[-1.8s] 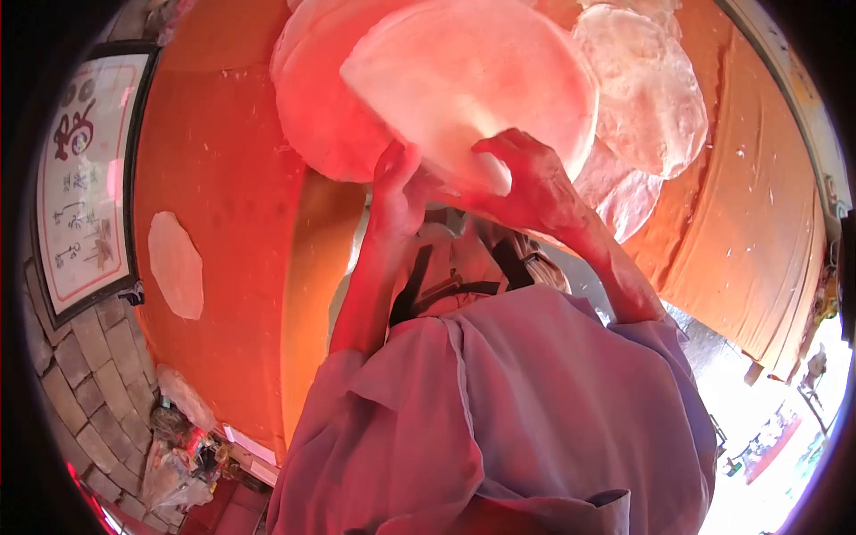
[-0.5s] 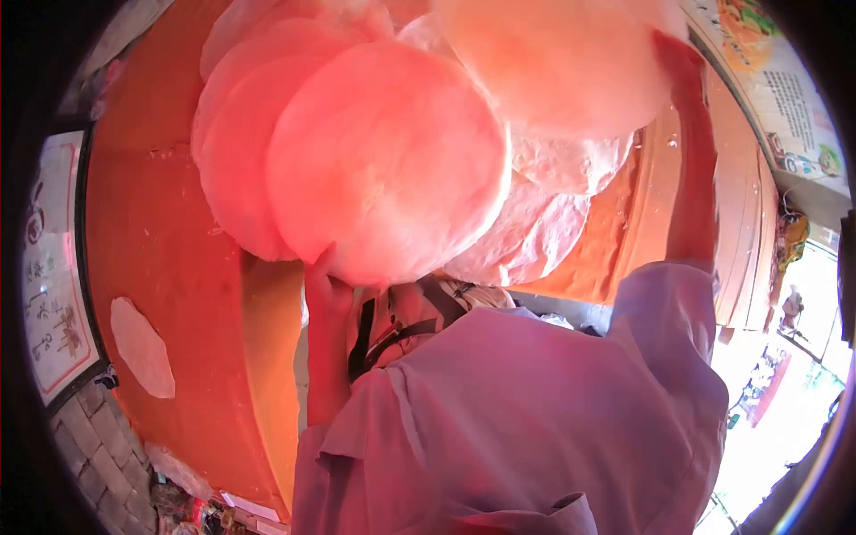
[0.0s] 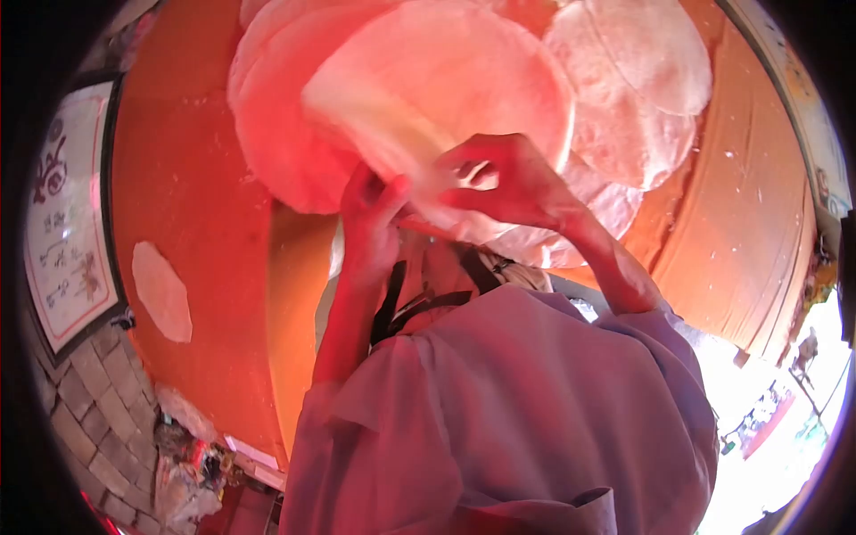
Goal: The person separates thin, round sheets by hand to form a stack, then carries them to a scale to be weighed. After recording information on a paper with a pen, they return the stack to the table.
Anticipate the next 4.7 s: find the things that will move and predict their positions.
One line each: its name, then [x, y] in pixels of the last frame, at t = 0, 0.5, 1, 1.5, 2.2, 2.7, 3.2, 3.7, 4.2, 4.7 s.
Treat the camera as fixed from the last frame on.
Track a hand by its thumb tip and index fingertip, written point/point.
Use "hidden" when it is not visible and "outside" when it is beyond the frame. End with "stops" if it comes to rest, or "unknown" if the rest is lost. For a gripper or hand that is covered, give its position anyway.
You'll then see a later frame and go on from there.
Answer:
stack of thin round sheets: [439, 114] [426, 146] [444, 122] [445, 122] [464, 108] [428, 136] [420, 140] [372, 172] [202, 266] [232, 269]
thin round sheet: hidden [474, 44] [684, 24] outside [712, 46] hidden hidden hidden hidden hidden
thin round sheet: hidden hidden hidden hidden hidden hidden hidden [459, 81] [402, 36] [300, 78]
left hand: [398, 181]/[397, 155] [376, 206]/[370, 181] [370, 210]/[366, 185] [366, 212]/[369, 189] [398, 186]/[386, 147] [367, 197]/[363, 166] [378, 205]/[369, 173] [341, 182]/[341, 157] [177, 330]/[174, 313] [228, 340]/[230, 324]
right hand: [455, 190]/[449, 163] [538, 76]/[533, 75] [749, 47]/[743, 47] unknown

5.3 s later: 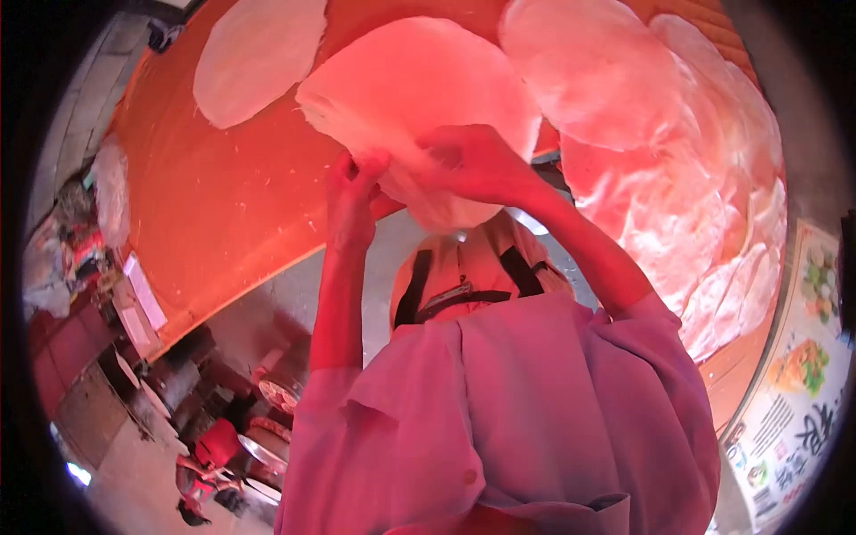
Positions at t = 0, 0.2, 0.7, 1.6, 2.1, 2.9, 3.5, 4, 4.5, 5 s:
stack of thin round sheets: [421, 114] [416, 114] [409, 117] [422, 124] [440, 105] [413, 131] [398, 139] [396, 143] [394, 143] [381, 152]
thin round sheet: hidden hidden hidden hidden hidden [667, 24] [684, 36] [665, 45] [700, 66] [701, 84]
left hand: [375, 151]/[380, 139] [374, 159]/[377, 145] [359, 177]/[361, 155] [350, 201]/[345, 181] [357, 178]/[353, 162] [358, 200]/[354, 182] [349, 204]/[343, 185] [354, 201]/[347, 182] [351, 203]/[349, 184] [344, 219]/[333, 194]
right hand: [425, 177]/[421, 147] [437, 172]/[424, 156] [410, 165]/[407, 162] [731, 45]/[735, 52] [436, 150]/[444, 135] [772, 75]/[766, 70] [726, 57]/[731, 40] [720, 54]/[726, 46] [768, 135]/[767, 127] [763, 67]/[760, 60]

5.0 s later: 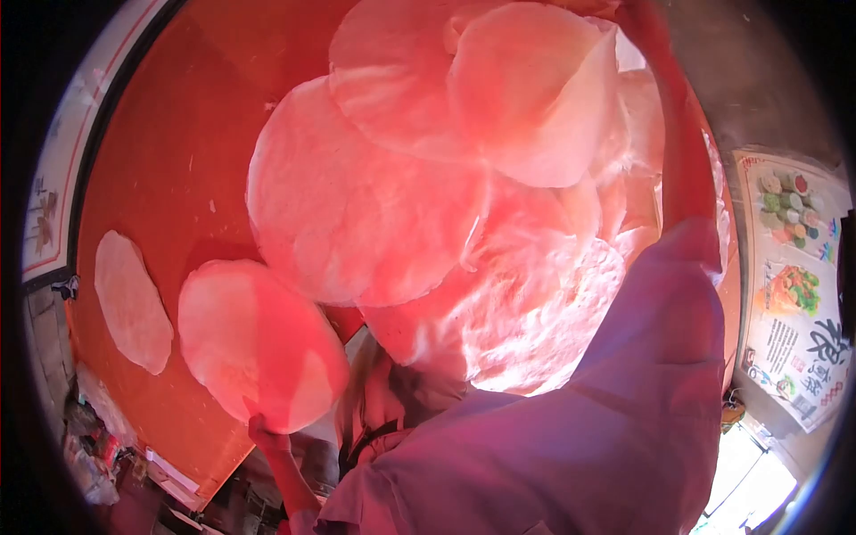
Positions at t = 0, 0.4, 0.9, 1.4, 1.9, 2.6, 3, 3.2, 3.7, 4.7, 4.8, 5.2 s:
stack of thin round sheets: [261, 345] [261, 346] [262, 346] [263, 345] [260, 346] [264, 340] [244, 370] [225, 396] [229, 404] [241, 372] [230, 381] [218, 397]
thin round sheet: [532, 91] [522, 90] [517, 20] [525, 31] [529, 41] [512, 13] hidden hidden hidden hidden hidden hidden
left hand: [262, 419]/[247, 397] [259, 418]/[247, 396] [258, 414]/[250, 394] [256, 416]/[250, 396] [255, 415]/[255, 399] [257, 418]/[248, 395] [235, 441]/[229, 415] [233, 438]/[227, 413] [237, 441]/[235, 423] [248, 446]/[239, 419] [242, 446]/[233, 419] [238, 446]/[229, 416]
right hand: [618, 6]/outside [507, 30]/[482, 7] unknown

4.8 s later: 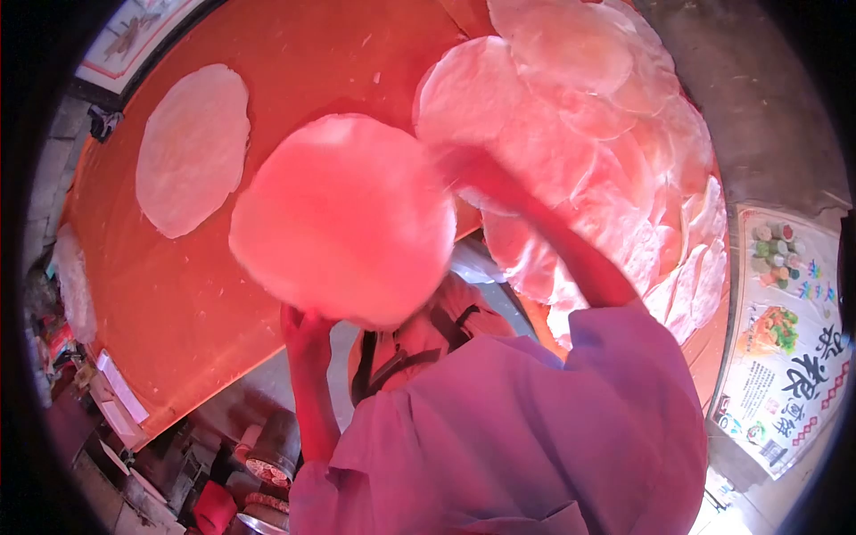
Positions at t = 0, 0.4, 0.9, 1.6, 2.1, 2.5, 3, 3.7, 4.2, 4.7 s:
stack of thin round sheets: [344, 218] [326, 226] [324, 232] [340, 241] [344, 226] [328, 219] [331, 243] [347, 226] [326, 210] [325, 221]
thin round sheet: hidden hidden hidden [310, 186] [505, 19] [446, 62] hidden hidden hidden hidden
thin round sheet: hidden hidden hidden hidden hidden hidden [349, 193] [483, 21] [456, 50] [456, 50]
left hand: [314, 307]/[307, 276] [319, 297]/[311, 265] [313, 297]/[305, 280] [310, 313]/[300, 289] [301, 317]/[300, 292] [321, 289]/[311, 263] [315, 304]/[304, 281] [304, 310]/[298, 285] [271, 256]/[295, 231] [287, 260]/[294, 246]
right hand: [457, 169]/[442, 156] [354, 281]/[356, 275] [340, 292]/[340, 287] [360, 190]/[363, 191] outside [338, 284]/[332, 261] [352, 248]/[363, 248] outside [347, 249]/[337, 239] [354, 244]/[357, 236]

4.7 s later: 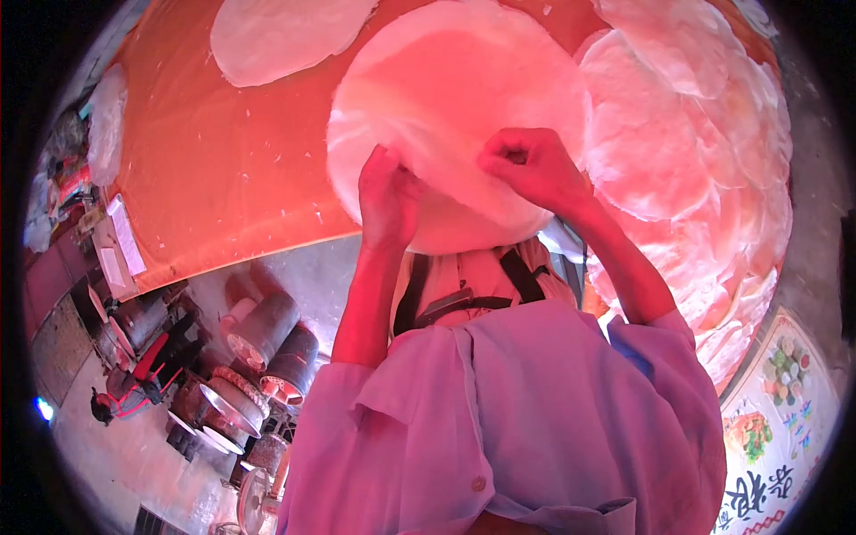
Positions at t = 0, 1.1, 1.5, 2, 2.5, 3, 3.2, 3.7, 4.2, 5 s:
stack of thin round sheets: [457, 127] [465, 122] [500, 105] [459, 120] [459, 125] [478, 111] [468, 136] [454, 138] [442, 148] [440, 153]
thin round sheet: [461, 114] [695, 9] [688, 19] [688, 19] [688, 19] hidden hidden hidden hidden hidden
thin round sheet: hidden hidden hidden [591, 15] outside [695, 4] [695, 4] hidden hidden hidden
thin round sheet: hidden hidden hidden hidden hidden hidden [480, 29] [659, 5] hidden hidden
left hand: [392, 151]/[406, 139] [389, 194]/[393, 174] [415, 154]/[418, 136] [381, 178]/[384, 162] [383, 190]/[389, 176] [403, 143]/[427, 124] [393, 180]/[392, 167] [368, 224]/[366, 214] [358, 237]/[384, 212] [391, 207]/[387, 184]

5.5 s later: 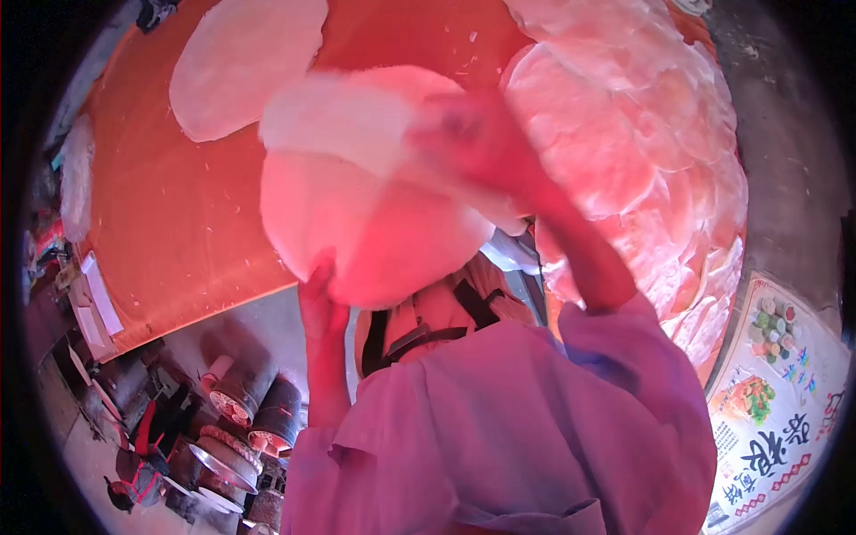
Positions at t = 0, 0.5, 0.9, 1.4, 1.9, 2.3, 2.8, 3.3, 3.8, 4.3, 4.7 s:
stack of thin round sheets: [379, 194] [361, 198] [338, 196] [337, 207] [335, 205] [342, 211] [360, 198] [355, 199] [342, 196] [319, 229] [324, 218]
thin round sheet: [374, 127] [546, 57] [546, 57] [546, 57] [546, 57] [546, 57] [546, 57] [546, 57] [546, 57] hidden hidden
thin round sheet: hidden hidden hidden hidden hidden [352, 161] [519, 49] outside hidden hidden hidden
thin round sheet: hidden hidden hidden hidden hidden hidden hidden hidden [334, 181] [393, 120] [535, 80]
left hand: [324, 263]/[320, 240] [296, 281]/[300, 254] [318, 257]/[310, 221] [308, 261]/[312, 239] [312, 263]/[312, 241] [307, 278]/[300, 249] [307, 277]/[305, 254] [288, 287]/[292, 257] [308, 261]/[304, 231] [269, 295]/[260, 266] [262, 297]/[262, 274]
right hand: [412, 145]/[422, 143] [631, 71]/[659, 67] [359, 272]/[348, 241] [348, 276]/[341, 258] [338, 255]/[342, 248] [390, 184]/[391, 185] outside outside [365, 235]/[370, 229] [455, 58]/[427, 61] [621, 112]/[615, 101]

